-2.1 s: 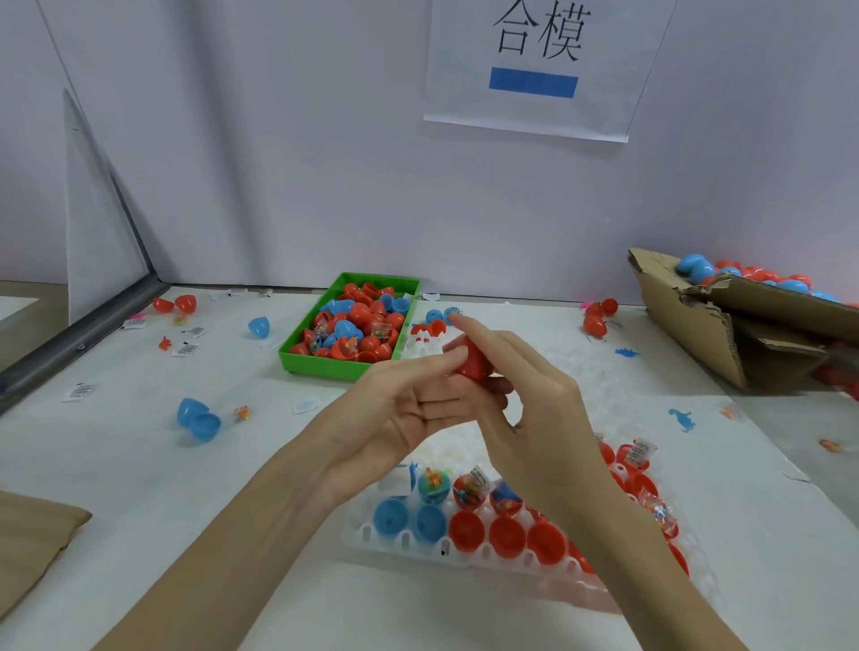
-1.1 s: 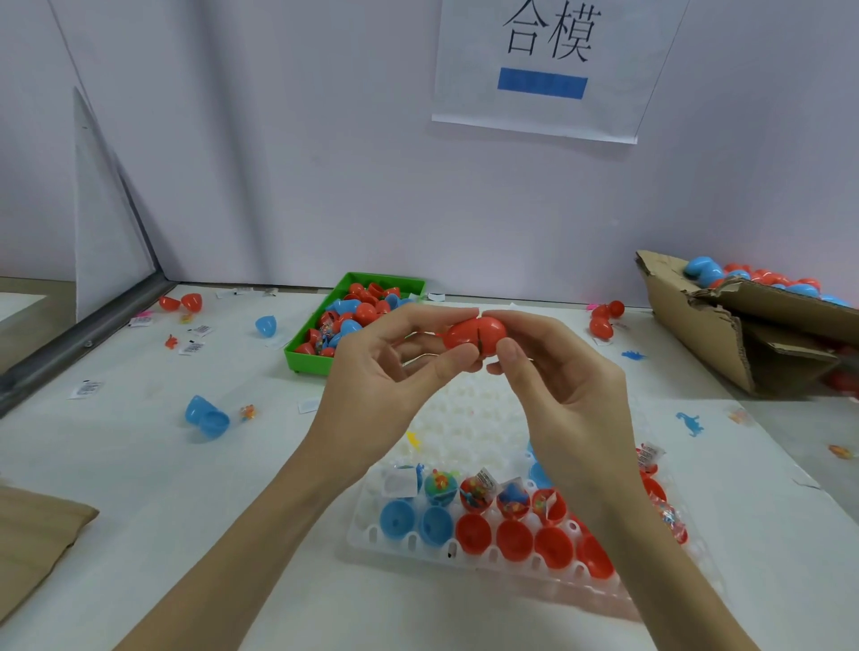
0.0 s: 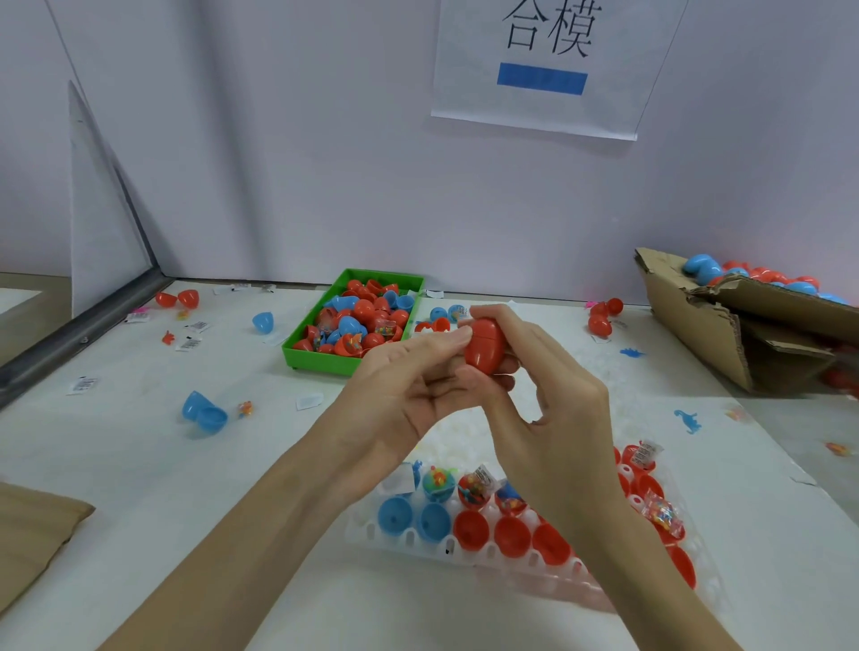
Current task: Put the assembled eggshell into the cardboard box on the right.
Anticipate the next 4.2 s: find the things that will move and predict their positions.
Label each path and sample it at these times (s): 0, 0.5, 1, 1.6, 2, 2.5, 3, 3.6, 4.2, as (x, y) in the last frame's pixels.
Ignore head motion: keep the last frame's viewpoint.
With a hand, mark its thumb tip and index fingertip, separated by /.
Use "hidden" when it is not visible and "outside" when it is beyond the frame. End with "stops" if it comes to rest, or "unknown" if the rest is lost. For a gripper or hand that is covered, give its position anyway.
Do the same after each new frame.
red plastic eggshell: (485, 346) (477, 353) (469, 357) (481, 354) (494, 380) (482, 363) (483, 360) (478, 365) (471, 371)
left hand: (464, 326)/(495, 341) (463, 336)/(498, 351) (465, 332)/(512, 369) (476, 334)/(515, 362) (482, 340)/(530, 376) (473, 334)/(517, 353) (469, 334)/(515, 368) (474, 344)/(523, 360) (470, 342)/(513, 376)
right hand: (466, 364)/(482, 310) (461, 372)/(478, 308) (451, 382)/(467, 327) (461, 371)/(471, 311) (510, 350)/(487, 342) (461, 377)/(468, 327) (449, 388)/(467, 320) (450, 387)/(465, 323) (449, 394)/(463, 336)

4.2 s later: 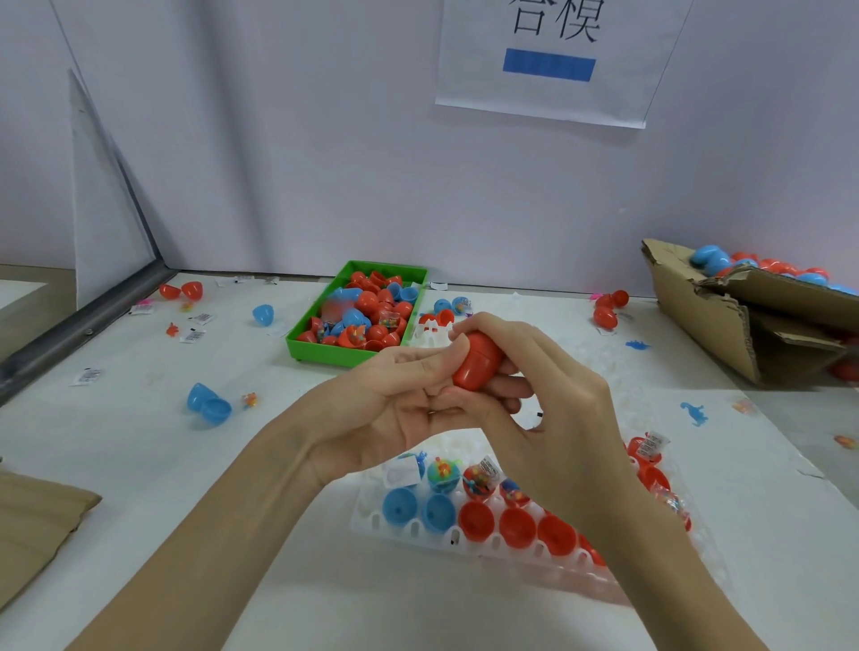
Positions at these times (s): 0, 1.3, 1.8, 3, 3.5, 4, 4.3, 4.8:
red plastic eggshell: (476, 361) (484, 359) (486, 355) (482, 346) (661, 243) (688, 253) (706, 259) (706, 259)
left hand: (476, 331)/(519, 366) (472, 329)/(527, 362) (479, 337)/(516, 361) (466, 322)/(510, 341) (381, 287)/(419, 328) (387, 290)/(417, 331) (394, 296)/(419, 335) (416, 305)/(433, 342)
right hand: (454, 384)/(469, 326) (464, 371)/(480, 328) (459, 377)/(482, 300) (481, 358)/(489, 313) (654, 252)/(636, 254) (664, 241)/(644, 238) (548, 395)/(543, 394) (539, 403)/(544, 398)

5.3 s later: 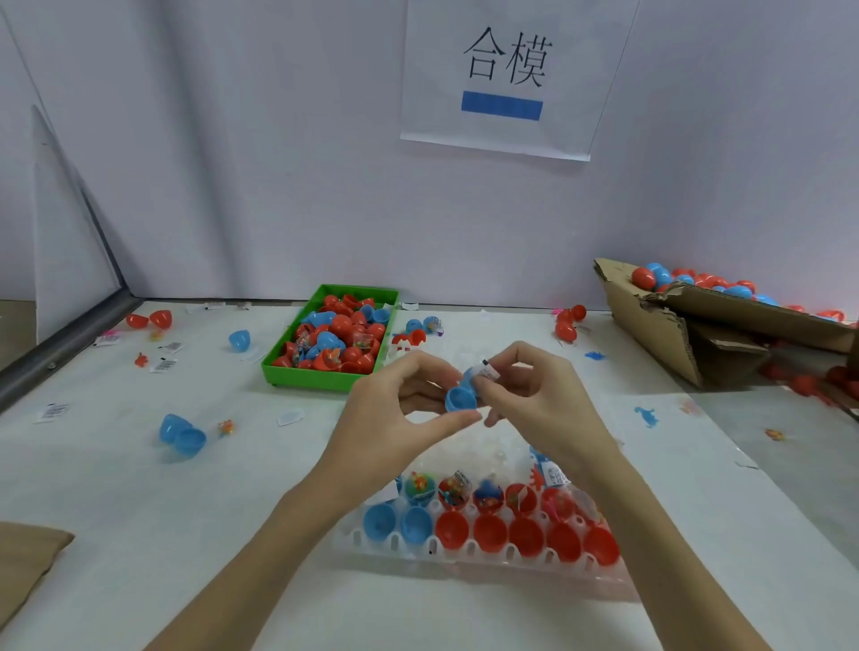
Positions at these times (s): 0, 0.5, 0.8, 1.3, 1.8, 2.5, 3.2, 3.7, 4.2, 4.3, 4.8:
blue plastic eggshell: (467, 389) (453, 368) (452, 361) (464, 366) (452, 366) (458, 363) (456, 364) (475, 373) (475, 375) (471, 373) (466, 370)
left hand: (478, 415)/(459, 380) (463, 368)/(450, 341) (452, 357)/(447, 342) (460, 370)/(457, 356) (449, 370)/(443, 357) (448, 358)/(442, 342) (461, 371)/(450, 340) (461, 361)/(463, 365) (468, 365)/(463, 370) (467, 367)/(466, 368) (440, 342)/(490, 379)
right hand: (473, 374)/(482, 378) (468, 375)/(474, 352) (468, 371)/(471, 343) (464, 376)/(478, 353) (458, 382)/(457, 340) (460, 377)/(466, 344) (480, 374)/(471, 342) (452, 387)/(473, 348) (456, 392)/(473, 346) (455, 389)/(476, 335) (454, 385)/(468, 344)

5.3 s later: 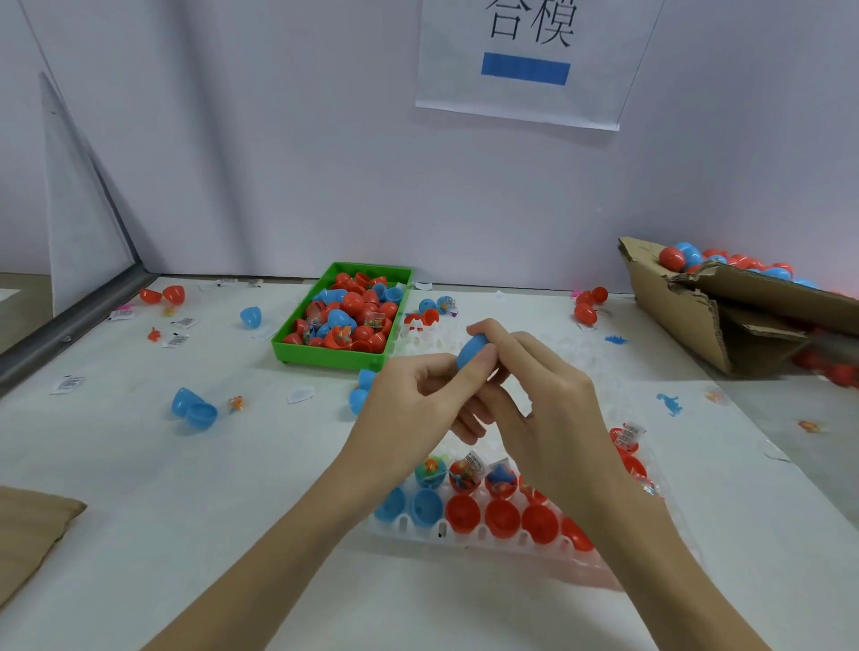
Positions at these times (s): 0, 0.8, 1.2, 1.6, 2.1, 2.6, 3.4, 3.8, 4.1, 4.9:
blue plastic eggshell: (472, 353) (484, 356) (563, 274) (616, 267) (678, 258) stops
blue plastic eggshell: hidden hidden (565, 435) (565, 435) (565, 435) (558, 434) (516, 379) (501, 369) (497, 364) (495, 363)
left hand: (489, 349)/(496, 389) (478, 343)/(487, 378) (432, 307)/(463, 350) (419, 303)/(455, 351) (420, 305)/(449, 352) (425, 309)/(451, 355) (513, 410)/(497, 374) (496, 392)/(483, 374) (494, 393)/(480, 348) (488, 391)/(488, 330)
right hand: (482, 376)/(476, 332) (475, 371)/(476, 330) (561, 272)/(548, 271) (694, 221)/(662, 226) (557, 365)/(552, 366) (556, 423)/(550, 418) (522, 365)/(529, 357) (506, 361)/(519, 351) (513, 346)/(522, 351) (490, 364)/(508, 351)

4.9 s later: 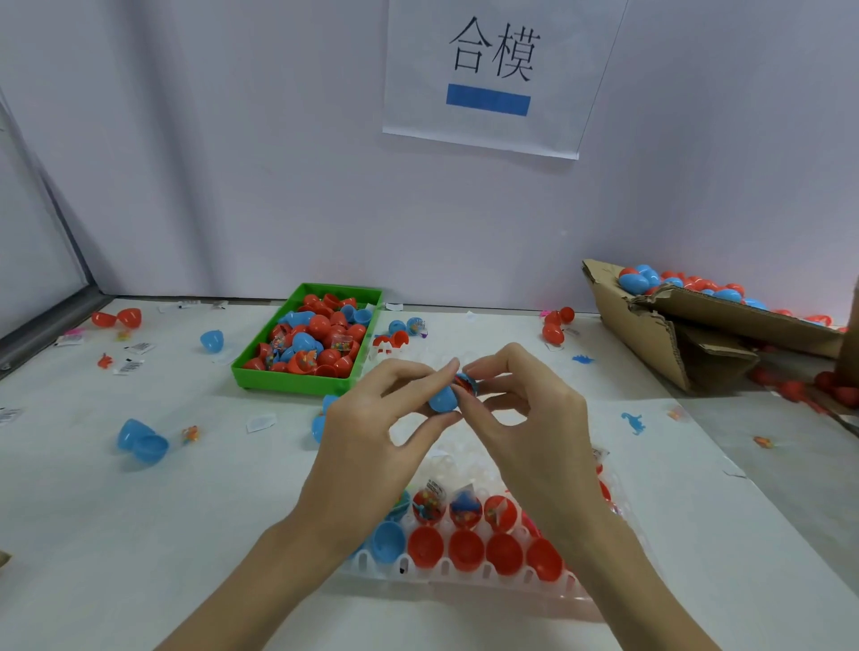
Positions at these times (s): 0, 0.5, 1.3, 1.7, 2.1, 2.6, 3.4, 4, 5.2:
blue plastic eggshell: (451, 393) (436, 379) (443, 371) (436, 382) (445, 369) (442, 368) (458, 392) (441, 381) (472, 364)
left hand: (451, 418)/(450, 356) (442, 394)/(440, 352) (444, 382)/(437, 350) (422, 367)/(423, 355) (438, 386)/(433, 341) (440, 386)/(440, 336) (442, 415)/(447, 366) (432, 387)/(454, 354) (435, 377)/(451, 349)
right hand: (452, 390)/(470, 377) (451, 380)/(457, 359) (455, 380)/(454, 351) (436, 391)/(443, 360) (459, 379)/(456, 346) (458, 383)/(449, 343) (436, 401)/(434, 374) (459, 379)/(421, 371) (453, 386)/(478, 346)

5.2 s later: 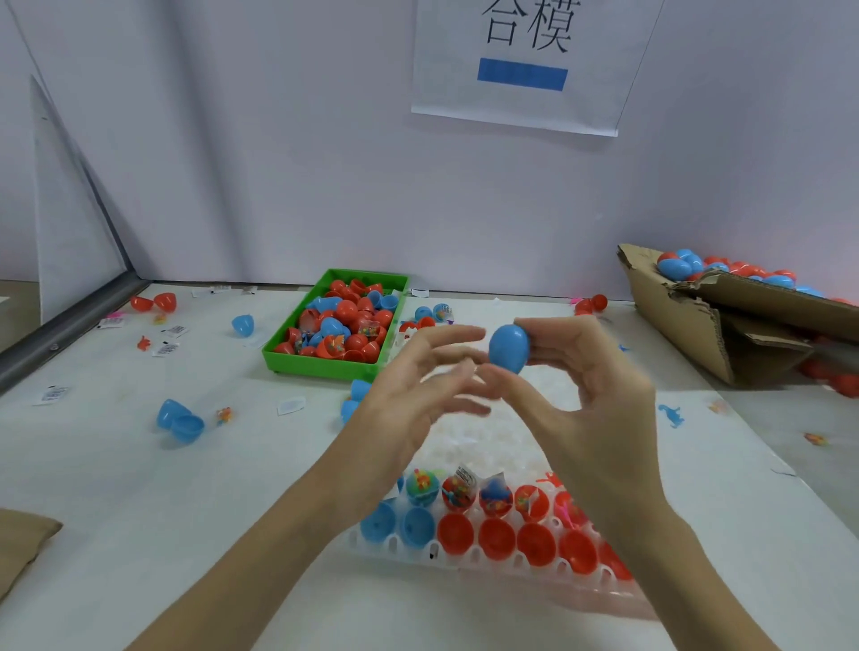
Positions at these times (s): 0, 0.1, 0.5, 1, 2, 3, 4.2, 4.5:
blue plastic eggshell: (509, 349) (503, 356) (487, 371) (485, 376) (475, 371) (686, 260) hidden hidden
red plastic eggshell: hidden hidden hidden hidden hidden (593, 462) (589, 423) (488, 414)
left hand: (468, 363)/(484, 334) (459, 338)/(484, 349) (459, 357)/(504, 366) (470, 353)/(509, 380) (471, 359)/(506, 368) (381, 313)/(411, 352) (415, 346)/(426, 369) (478, 372)/(492, 366)
right hand: (489, 372)/(514, 331) (483, 380)/(511, 333) (458, 395)/(476, 328) (461, 400)/(477, 340) (463, 396)/(462, 327) (568, 299)/(551, 292) (585, 398)/(587, 392) (495, 390)/(495, 380)

